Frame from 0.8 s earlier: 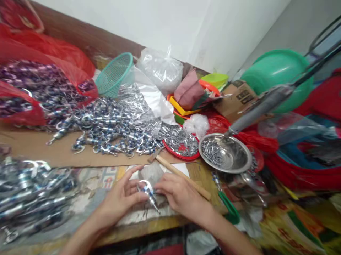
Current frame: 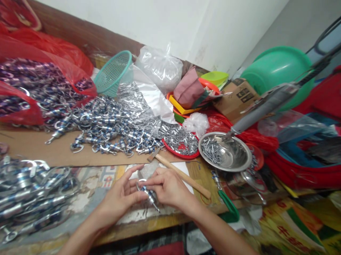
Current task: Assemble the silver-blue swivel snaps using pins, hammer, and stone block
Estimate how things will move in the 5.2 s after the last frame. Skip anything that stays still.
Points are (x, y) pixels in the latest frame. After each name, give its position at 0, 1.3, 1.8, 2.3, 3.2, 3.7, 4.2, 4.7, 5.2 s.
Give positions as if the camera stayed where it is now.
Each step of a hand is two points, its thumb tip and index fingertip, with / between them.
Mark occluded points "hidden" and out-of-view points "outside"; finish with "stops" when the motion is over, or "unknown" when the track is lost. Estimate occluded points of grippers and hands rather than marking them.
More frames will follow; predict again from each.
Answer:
wooden-handled hammer: (178, 174) (173, 198) (173, 173) (185, 182) stops
silver-blue swivel snap: hidden hidden hidden hidden (68, 141) (143, 172) (156, 184) (152, 185) (151, 184)
right hand: (146, 187)/(138, 185) (189, 212)/(177, 195) (179, 179)/(176, 172) (170, 144)/(170, 137) (178, 143)/(176, 141) (181, 144)/(178, 141) (179, 151)/(178, 145) (156, 180)/(158, 168) (157, 197)/(150, 189)

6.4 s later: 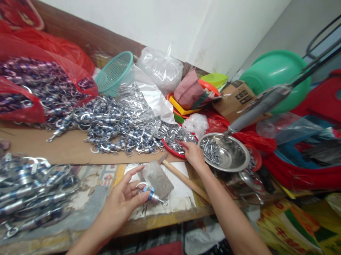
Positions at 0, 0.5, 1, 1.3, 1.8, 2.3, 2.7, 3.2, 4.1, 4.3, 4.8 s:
wooden-handled hammer: (185, 180) (185, 180) (185, 180) (185, 180) (185, 180) (185, 180) (180, 176) (186, 188) (184, 181) stops
left hand: (151, 189)/(144, 168) (152, 192)/(148, 167) (150, 193)/(147, 166) (150, 193)/(147, 168) (150, 193)/(148, 168) (150, 193)/(149, 167) (151, 193)/(148, 167) (151, 192)/(145, 166) (150, 189)/(151, 189) (149, 190)/(152, 189) (149, 190)/(150, 178)
right hand: (184, 149)/(179, 146) (178, 151)/(177, 144) (155, 189)/(146, 180) (161, 184)/(157, 177) (153, 189)/(151, 183) (152, 188)/(148, 185) (176, 177)/(176, 170) (188, 213)/(185, 186) (183, 150)/(181, 149) (180, 146)/(181, 143) (168, 162)/(165, 163)

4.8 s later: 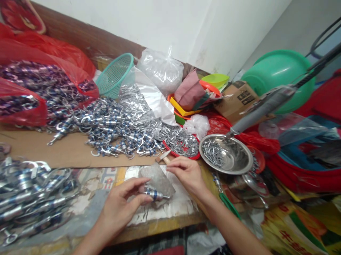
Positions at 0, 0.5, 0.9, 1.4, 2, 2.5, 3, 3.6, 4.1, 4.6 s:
wooden-handled hammer: (178, 176) (178, 176) (178, 176) (178, 176) (178, 176) (178, 176) (178, 176) (178, 176) (181, 179) (184, 188)
silver-blue swivel snap: (154, 194) (151, 194) (153, 197) (150, 200) (149, 199) (149, 197) (149, 198) (147, 196) (150, 198) (150, 198)
left hand: (150, 194)/(151, 181) (150, 195)/(155, 191) (149, 195)/(150, 200) (150, 200)/(146, 178) (150, 194)/(146, 169) (150, 194)/(145, 167) (149, 194)/(147, 168) (149, 195)/(147, 170) (149, 195)/(146, 169) (149, 195)/(143, 167)
right hand: (169, 165)/(166, 166) (156, 194)/(155, 182) (164, 212)/(153, 206) (157, 202)/(151, 200) (182, 149)/(179, 145) (152, 189)/(149, 189) (164, 189)/(159, 191) (153, 189)/(147, 186) (175, 178)/(176, 169) (196, 212)/(186, 192)

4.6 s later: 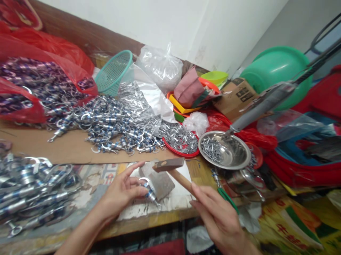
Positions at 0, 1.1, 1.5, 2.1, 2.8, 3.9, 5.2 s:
wooden-handled hammer: (184, 182) (187, 180) (187, 180) (187, 180) (187, 180) (187, 180) (174, 171)
left hand: (150, 189)/(143, 163) (153, 190)/(156, 190) (151, 190)/(155, 180) (152, 191)/(158, 190) (153, 191)/(153, 196) (153, 194)/(148, 168) (151, 194)/(148, 169)
right hand: (195, 205)/(185, 186) (182, 147)/(180, 142) (169, 163)/(167, 166) (160, 187)/(157, 187) (166, 202)/(154, 200) (185, 146)/(181, 144) (173, 173)/(172, 166)

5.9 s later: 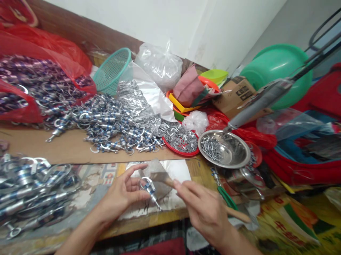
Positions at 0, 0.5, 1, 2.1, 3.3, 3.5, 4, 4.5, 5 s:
wooden-handled hammer: (184, 190) (181, 170) (196, 179) stops
silver-blue swivel snap: hidden hidden hidden (119, 162) (156, 184) (157, 185) (156, 189) (157, 191) (158, 196)
right hand: (185, 197)/(170, 182) (181, 172)/(179, 164) (179, 147)/(179, 142) (178, 150)/(177, 148) (157, 191)/(154, 181) (164, 195)/(156, 195) (168, 200)/(159, 196) (169, 201)/(158, 196) (166, 202)/(160, 196)

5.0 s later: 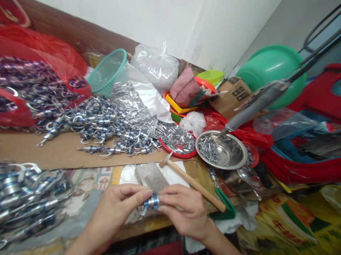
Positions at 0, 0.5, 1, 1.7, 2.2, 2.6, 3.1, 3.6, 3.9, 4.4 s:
wooden-handled hammer: (192, 181) (192, 181) (192, 181) (192, 181) (192, 181) (192, 181) (182, 181) (176, 203) (183, 175) (187, 177)
left hand: (151, 192)/(153, 196) (148, 195)/(140, 172) (150, 197)/(142, 169) (148, 197)/(141, 167) (148, 195)/(141, 167) (148, 196)/(141, 167) (148, 196)/(139, 167) (148, 196)/(138, 167) (148, 198)/(149, 192) (155, 197)/(156, 200)
right hand: (161, 208)/(154, 202) (171, 166)/(167, 166) (182, 148)/(177, 146) (149, 195)/(146, 198) (146, 191)/(140, 192) (166, 176)/(162, 170) (190, 197)/(183, 178) (191, 215)/(176, 198) (181, 177)/(178, 168) (182, 147)/(179, 149)

